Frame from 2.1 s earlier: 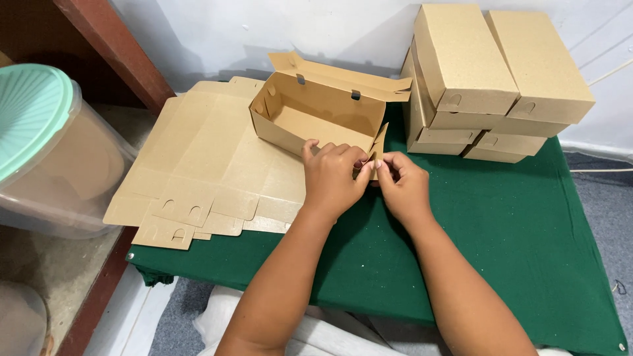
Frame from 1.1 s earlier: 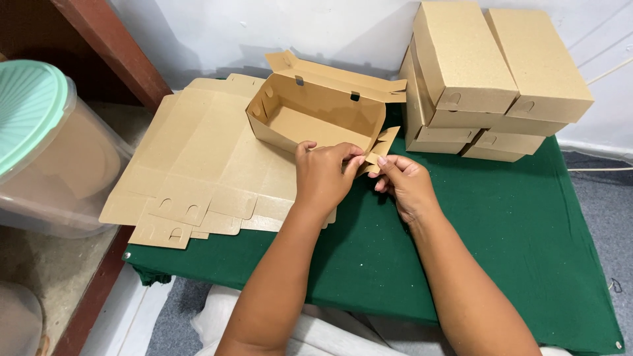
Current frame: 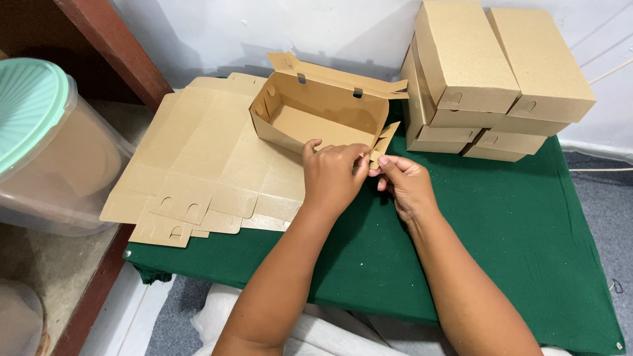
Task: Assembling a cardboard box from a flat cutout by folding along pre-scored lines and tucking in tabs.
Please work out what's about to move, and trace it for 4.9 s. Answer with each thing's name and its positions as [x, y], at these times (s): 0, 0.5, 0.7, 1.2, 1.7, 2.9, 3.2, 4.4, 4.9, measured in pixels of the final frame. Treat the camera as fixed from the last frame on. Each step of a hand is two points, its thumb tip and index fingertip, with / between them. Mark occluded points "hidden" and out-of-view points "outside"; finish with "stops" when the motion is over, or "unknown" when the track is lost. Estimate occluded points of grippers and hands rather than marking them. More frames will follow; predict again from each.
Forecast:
brown cardboard box with hinged lid: [322, 109] [323, 109] [324, 109] [325, 111] [332, 107] [292, 106] [301, 109] [332, 114] [333, 114]
left hand: [362, 158]/[366, 153] [365, 157]/[368, 153] [369, 161]/[373, 156] [373, 169]/[376, 160] [370, 146]/[374, 143] [347, 127]/[314, 92] [352, 127]/[331, 104] [378, 145]/[366, 119] [374, 144]/[368, 123]
right hand: [379, 156]/[376, 159] [381, 153]/[381, 156] [380, 154]/[380, 157] [394, 145]/[393, 143] [403, 155]/[400, 138] [381, 155]/[369, 138] [393, 152]/[379, 135] [404, 152]/[401, 153] [396, 154]/[395, 158]

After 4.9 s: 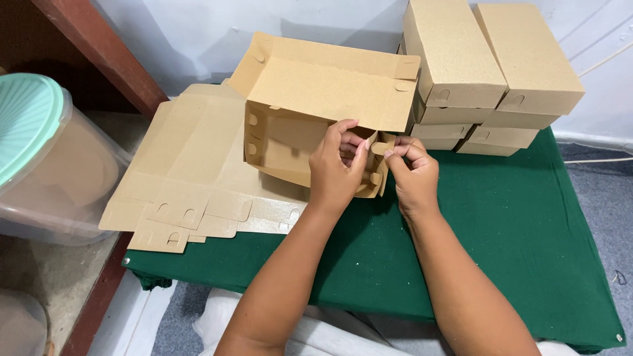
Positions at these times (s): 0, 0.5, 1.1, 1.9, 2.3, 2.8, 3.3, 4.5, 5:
brown cardboard box with hinged lid: [321, 117] [318, 115] [312, 114] [313, 112] [311, 112] [309, 112] [314, 109] [295, 95] [298, 105]
left hand: [363, 144]/[356, 124] [363, 143]/[362, 139] [357, 142]/[358, 141] [368, 149]/[371, 139] [368, 152]/[371, 135] [367, 157]/[367, 130] [361, 157]/[367, 134] [340, 143]/[337, 130] [300, 145]/[304, 147]
right hand: [386, 154]/[386, 158] [379, 151]/[378, 154] [375, 155]/[371, 148] [379, 151]/[379, 146] [382, 150]/[381, 149] [379, 158]/[371, 144] [378, 155]/[373, 135] [367, 164]/[365, 134] [376, 155]/[382, 128]

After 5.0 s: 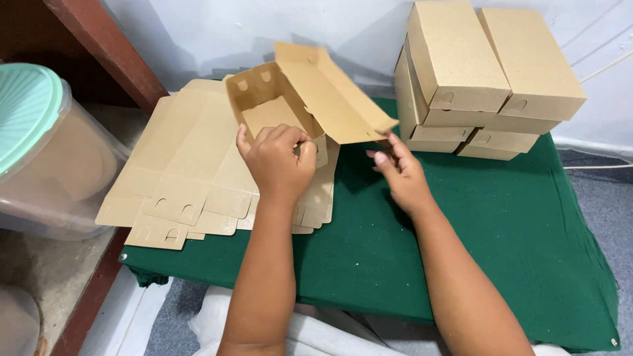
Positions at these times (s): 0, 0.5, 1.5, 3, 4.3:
brown cardboard box with hinged lid: [302, 104] [328, 111] [322, 108] [331, 86] [357, 97]
left hand: [303, 144]/[308, 147] [316, 134]/[324, 127] [386, 152]/[382, 137] [371, 138]/[369, 141] [356, 141]/[348, 132]
right hand: [379, 156]/[385, 129] [393, 150]/[400, 131] [385, 161]/[397, 126] [403, 146]/[391, 145] [393, 145]/[389, 143]

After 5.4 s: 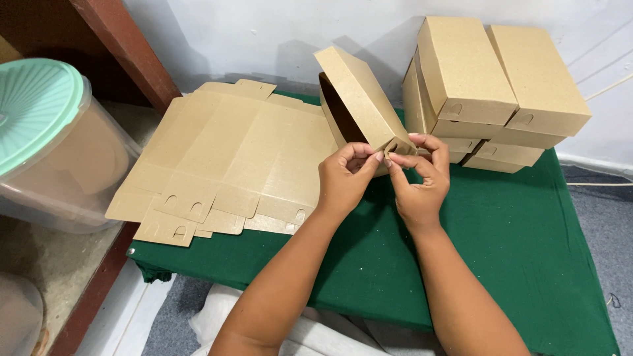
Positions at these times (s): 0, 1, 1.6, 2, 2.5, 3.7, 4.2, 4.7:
brown cardboard box with hinged lid: [361, 109] [354, 113] [343, 129] [344, 128] [342, 118] [354, 128] [364, 126] [375, 113]
left hand: [380, 155]/[374, 153] [380, 154]/[383, 153] [291, 118]/[273, 111] [293, 117]/[268, 108] [254, 123]/[272, 122] [304, 125]/[310, 131] [345, 139]/[345, 132] [354, 144]/[352, 123]
right hand: [386, 157]/[391, 155] [389, 156]/[409, 134] [404, 157]/[415, 132] [400, 157]/[421, 135] [392, 165]/[422, 125] [400, 161]/[389, 141] [415, 175]/[394, 167] [388, 166]/[394, 162]

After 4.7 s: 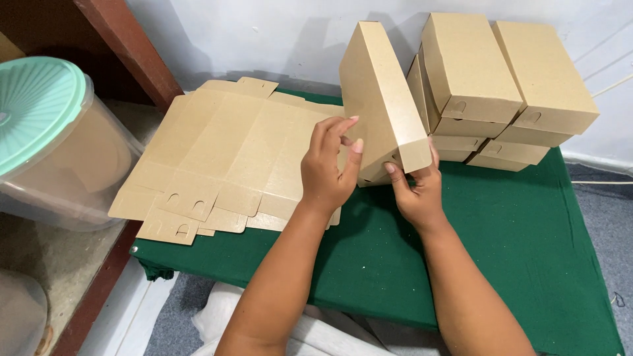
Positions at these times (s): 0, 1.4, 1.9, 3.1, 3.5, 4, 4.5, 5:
brown cardboard box with hinged lid: [378, 111] [324, 116] [322, 117] [336, 112] [337, 111] [336, 116] [329, 101] [330, 118]
left hand: [357, 142]/[355, 121] [378, 162]/[373, 161] [365, 154]/[363, 155] [379, 162]/[384, 152] [380, 164]/[387, 153] [388, 170]/[381, 154] [342, 145]/[344, 143] [291, 137]/[291, 130]
right hand: [392, 165]/[397, 160] [393, 159]/[387, 149] [383, 168]/[379, 171] [397, 155]/[394, 160] [397, 155]/[395, 160] [390, 157]/[386, 166] [410, 153]/[401, 152] [417, 149]/[420, 132]

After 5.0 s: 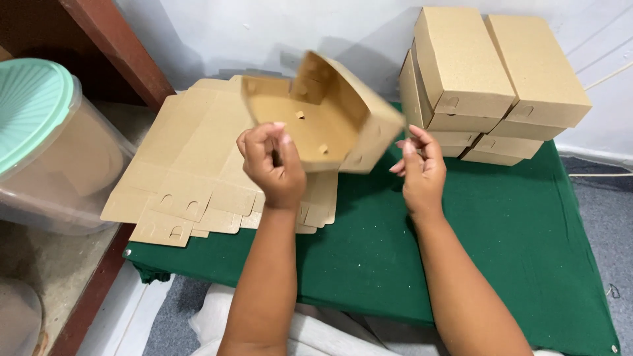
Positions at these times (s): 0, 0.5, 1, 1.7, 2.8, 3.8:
brown cardboard box with hinged lid: [321, 117] [319, 125] [334, 117] [331, 111] [324, 131] [340, 111]
left hand: [283, 137]/[282, 130] [262, 119]/[226, 117] [341, 130]/[257, 107] [275, 109]/[271, 90] [227, 109]/[247, 88] [241, 119]/[229, 102]
right hand: [411, 146]/[413, 129] [382, 158]/[379, 141] [381, 159]/[380, 140] [380, 165]/[386, 134] [407, 148]/[411, 129] [414, 142]/[411, 139]

